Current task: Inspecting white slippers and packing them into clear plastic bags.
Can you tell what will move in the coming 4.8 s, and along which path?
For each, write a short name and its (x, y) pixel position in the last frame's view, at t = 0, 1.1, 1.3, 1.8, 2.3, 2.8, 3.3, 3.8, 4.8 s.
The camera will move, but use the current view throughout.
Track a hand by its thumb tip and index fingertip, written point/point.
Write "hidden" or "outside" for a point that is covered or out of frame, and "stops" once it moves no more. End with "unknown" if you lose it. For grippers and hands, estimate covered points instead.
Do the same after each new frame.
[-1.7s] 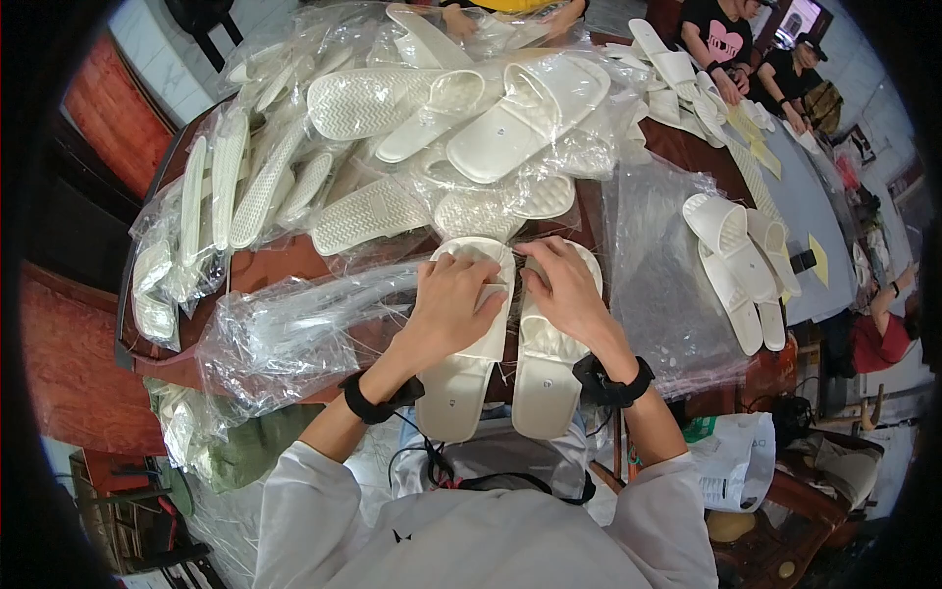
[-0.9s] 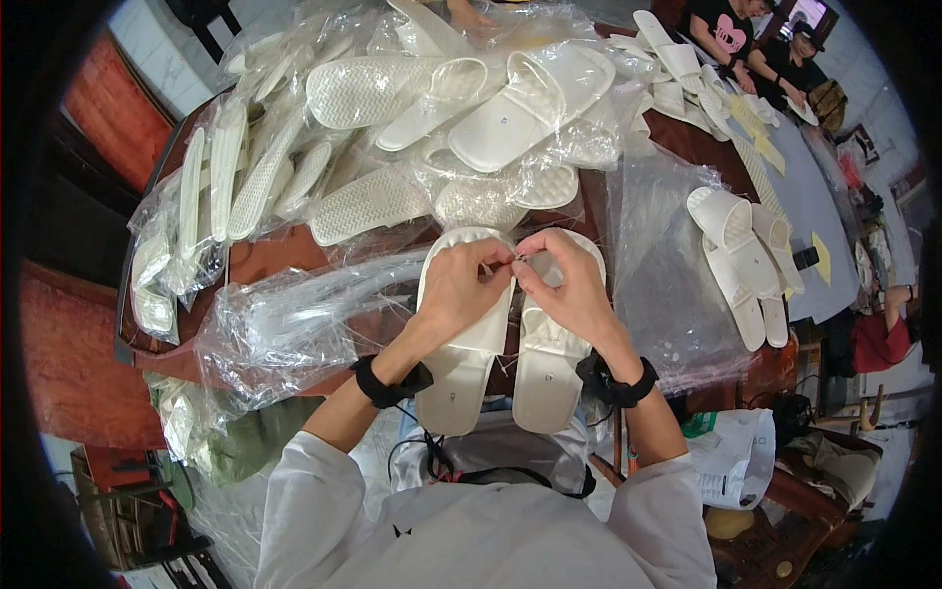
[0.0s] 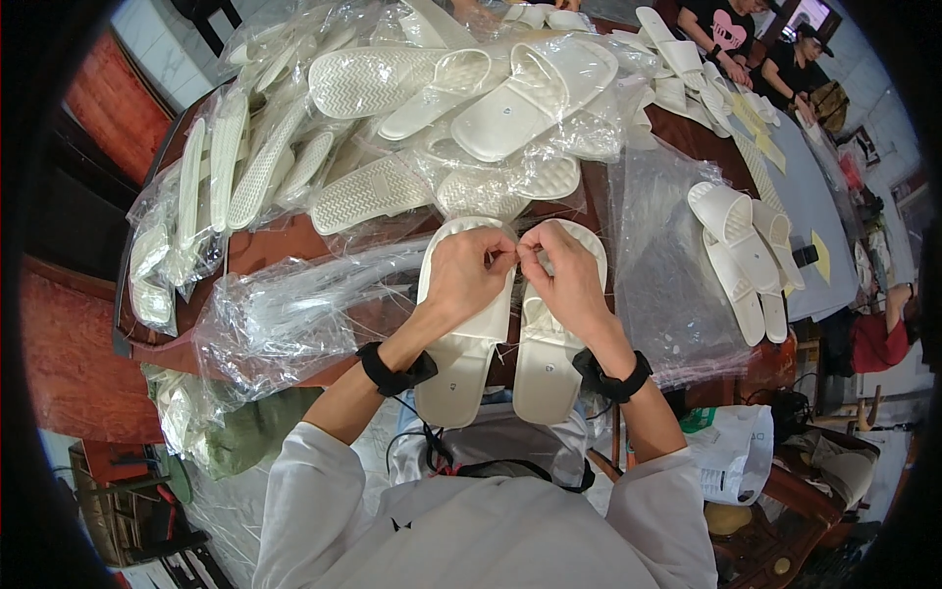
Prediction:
left hand: (510, 256)/(506, 252) (467, 246)/(467, 233) (440, 274)/(444, 257) (495, 373)/(512, 361) (499, 374)/(515, 365) (433, 356)/(455, 341) (386, 360)/(403, 349) (373, 372)/(387, 362) (369, 360)/(376, 352)
right hand: (523, 253)/(532, 245) (518, 374)/(525, 373) (523, 382)/(531, 380) (528, 381)/(533, 381) (529, 378)/(537, 378) (611, 396)/(613, 392) (595, 372)/(596, 367) (576, 330)/(577, 328) (573, 362)/(576, 364)

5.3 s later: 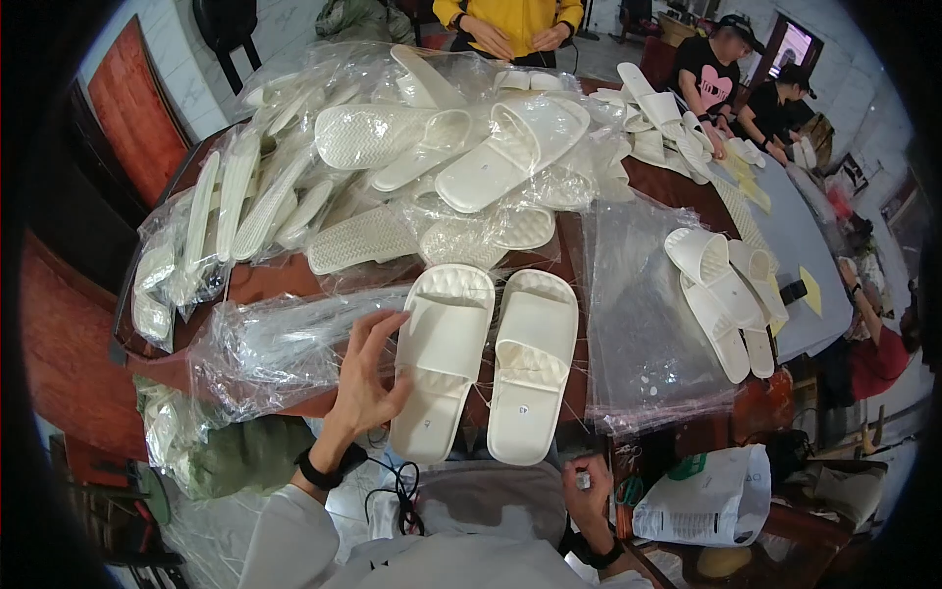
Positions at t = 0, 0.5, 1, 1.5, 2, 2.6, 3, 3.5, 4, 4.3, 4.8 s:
white slipper: (440, 362) (443, 366) (444, 370) (451, 389) (458, 380) (458, 382) (458, 384) stops
white slipper: (531, 365) (535, 364) (531, 372) (538, 389) (539, 385) stops
left hand: (403, 378)/(401, 314) (439, 367)/(451, 299) (445, 374)/(438, 314) (460, 397)/(454, 340) (454, 375)/(447, 323) (451, 375)/(446, 323) (451, 381)/(446, 323) (449, 400)/(441, 332) (447, 323)/(458, 315) (457, 327)/(460, 320) (447, 312)/(450, 302)
right hand: (566, 465)/(573, 464) (486, 363)/(513, 329) (502, 371)/(510, 366) (498, 410)/(512, 382) (542, 401)/(530, 373) (551, 433)/(546, 393) (545, 432)/(542, 393) (497, 399)/(516, 371) stops

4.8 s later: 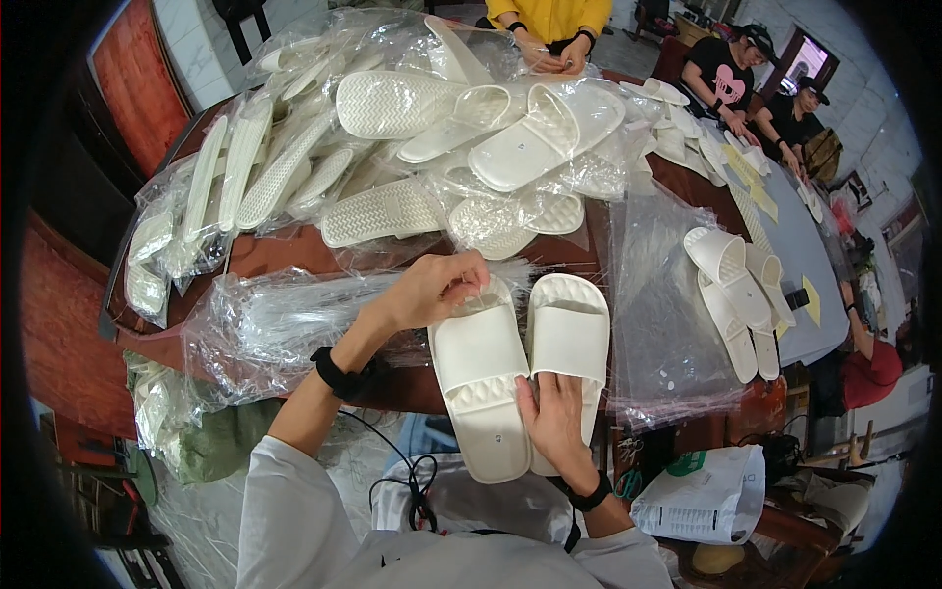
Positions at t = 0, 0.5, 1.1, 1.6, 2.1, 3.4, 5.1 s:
white slipper: (480, 375) (478, 375) (512, 380) (708, 332) (747, 243) (726, 246) (726, 246)
white slipper: (567, 370) (563, 370) (595, 356) (773, 312) (783, 244) (768, 272) (768, 272)
left hand: (472, 293)/(477, 283) (455, 296)/(467, 278) (424, 301)/(432, 287) (497, 363)/(502, 324) (496, 366)/(501, 330) (499, 368)/(506, 321) (595, 158)/(577, 106)
right hand: (519, 383)/(536, 364) (515, 376)/(535, 371) (554, 387)/(568, 383) (766, 327)/(763, 350) (776, 219)/(777, 237) (521, 353)/(562, 310) (533, 366)/(530, 353)

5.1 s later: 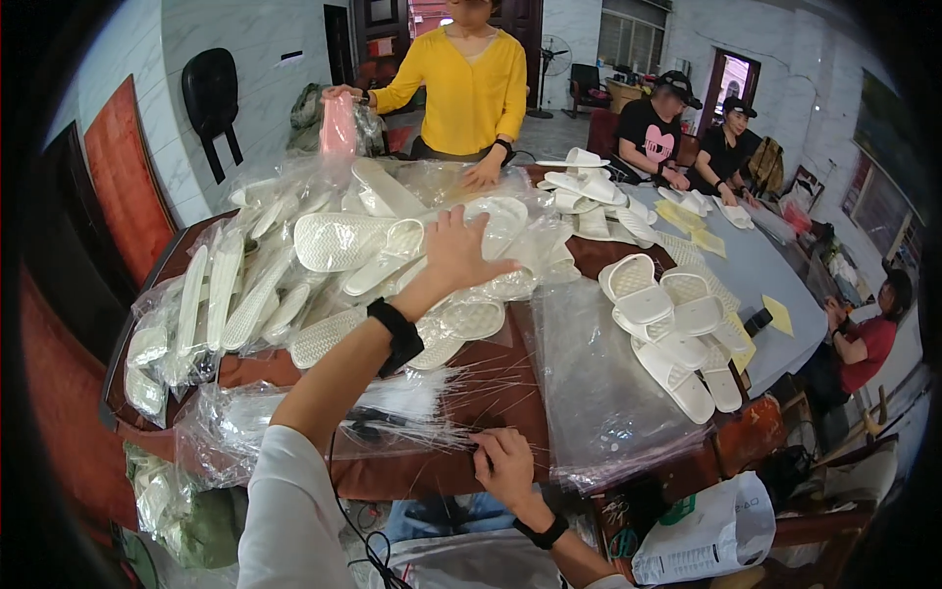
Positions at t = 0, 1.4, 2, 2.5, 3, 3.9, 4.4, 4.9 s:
white slipper: (468, 250) (424, 318) (420, 347) (436, 355) (456, 303) (473, 296) (473, 316) (473, 316)
white slipper: (386, 256) (396, 265) (400, 277) (399, 275) (404, 261) (385, 311) (376, 347) (376, 347)
clear plastic bag: (449, 250) (419, 302) (419, 326) (429, 320) (454, 265) (323, 160) (262, 296) (402, 430)
left hand: (504, 258)/(483, 215) (400, 364)/(413, 366) (479, 279)/(486, 262) (500, 300)/(508, 296) (472, 172)/(468, 170) (195, 30)/(201, 27) (82, 231)/(95, 216) (295, 330)/(305, 338)
right hand: (481, 448)/(474, 436) (481, 441)/(478, 427) (472, 404)/(481, 385) (498, 388)/(487, 385) (454, 405)/(470, 376) (469, 397)/(480, 378) (518, 401)/(525, 381) (530, 434)/(516, 433)

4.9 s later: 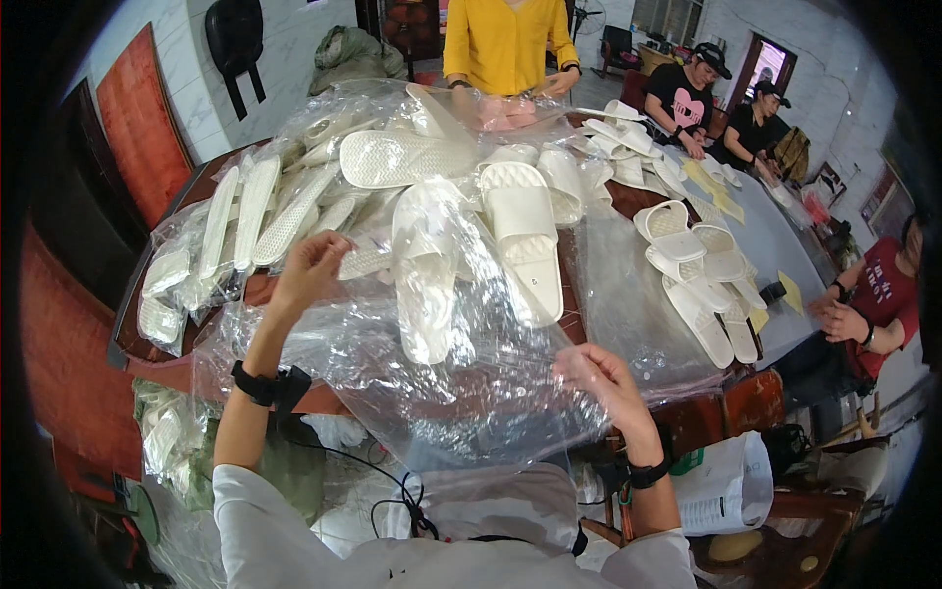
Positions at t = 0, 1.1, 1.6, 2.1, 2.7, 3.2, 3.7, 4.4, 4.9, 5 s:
clear plastic bag: (449, 346) (524, 381) (550, 359) (605, 328) (638, 319) (634, 305) (640, 311) (697, 300) (703, 286) (708, 287)
stack of clear plastic bags: (642, 309) (642, 309) (642, 309) (642, 309) (642, 309) (642, 309) (646, 313) (701, 302) (704, 288) (709, 290)
left hand: (345, 241)/(353, 250) (452, 294)/(447, 298) (464, 247)/(471, 255) (544, 274)/(550, 262) (586, 278)/(585, 270) (581, 280)/(581, 273) (603, 311)/(571, 298) (661, 325)/(623, 289) (465, 273)/(466, 194) (442, 279)/(455, 192)
right hand: (575, 356)/(559, 356) (635, 302)/(619, 307) (638, 365)/(623, 375) (708, 297)/(706, 298) (712, 301)/(716, 305) (695, 326)/(717, 303) (691, 333)/(721, 327) (734, 328)/(737, 321) (739, 323)/(741, 319) (743, 325)/(744, 323)

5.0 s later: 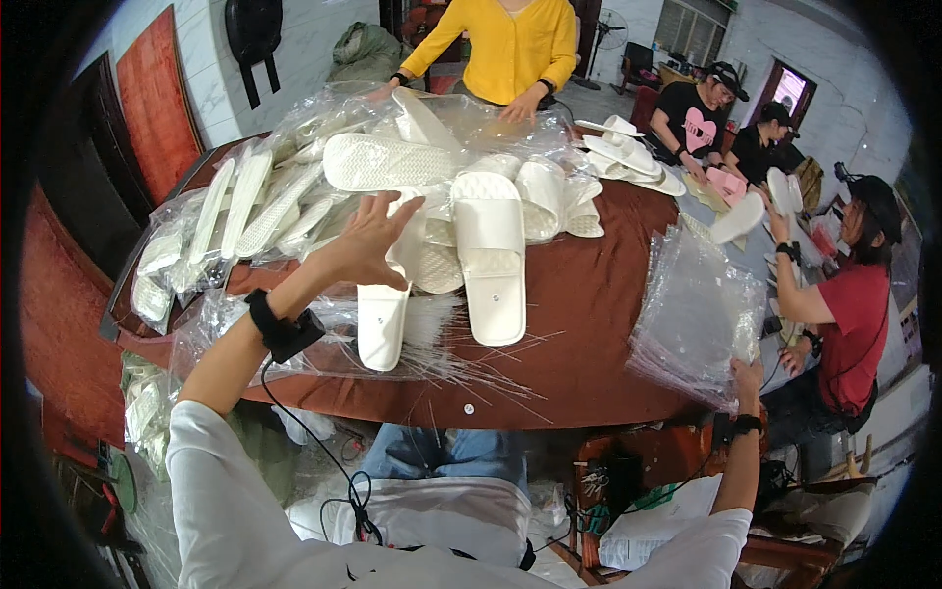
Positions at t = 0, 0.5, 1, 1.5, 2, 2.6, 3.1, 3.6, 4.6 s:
white slipper: (490, 256) (490, 256) (498, 257) (542, 236) (636, 321) (606, 354) (616, 355) (615, 351) (616, 347)
white slipper: (386, 283) (409, 273) (422, 277) (445, 279) (540, 350) (542, 360) (552, 364) stops
clear plastic bag: (701, 315) (711, 317) (716, 321) (715, 320) (693, 306) (764, 319) (749, 318) (746, 310) (746, 310)
stack of clear plastic bags: (701, 318) (712, 321) (716, 324) (715, 323) (691, 308) (762, 322) (749, 320) (746, 313) (746, 313)
left hand: (403, 286)/(422, 199) (440, 282)/(451, 200) (489, 222)/(475, 203) (517, 214)/(499, 207) (613, 275)/(593, 275) (592, 302)/(575, 308) (605, 305)/(587, 311) (600, 296)/(581, 282) (440, 392)/(465, 369)
right hand: (734, 358)/(736, 356) (743, 367)/(746, 365) (744, 369)/(751, 370) (747, 371)/(753, 371) (725, 350)/(735, 350) (776, 356)/(781, 359) (766, 352)/(759, 363) (720, 346)/(717, 343) (593, 346)/(601, 348)

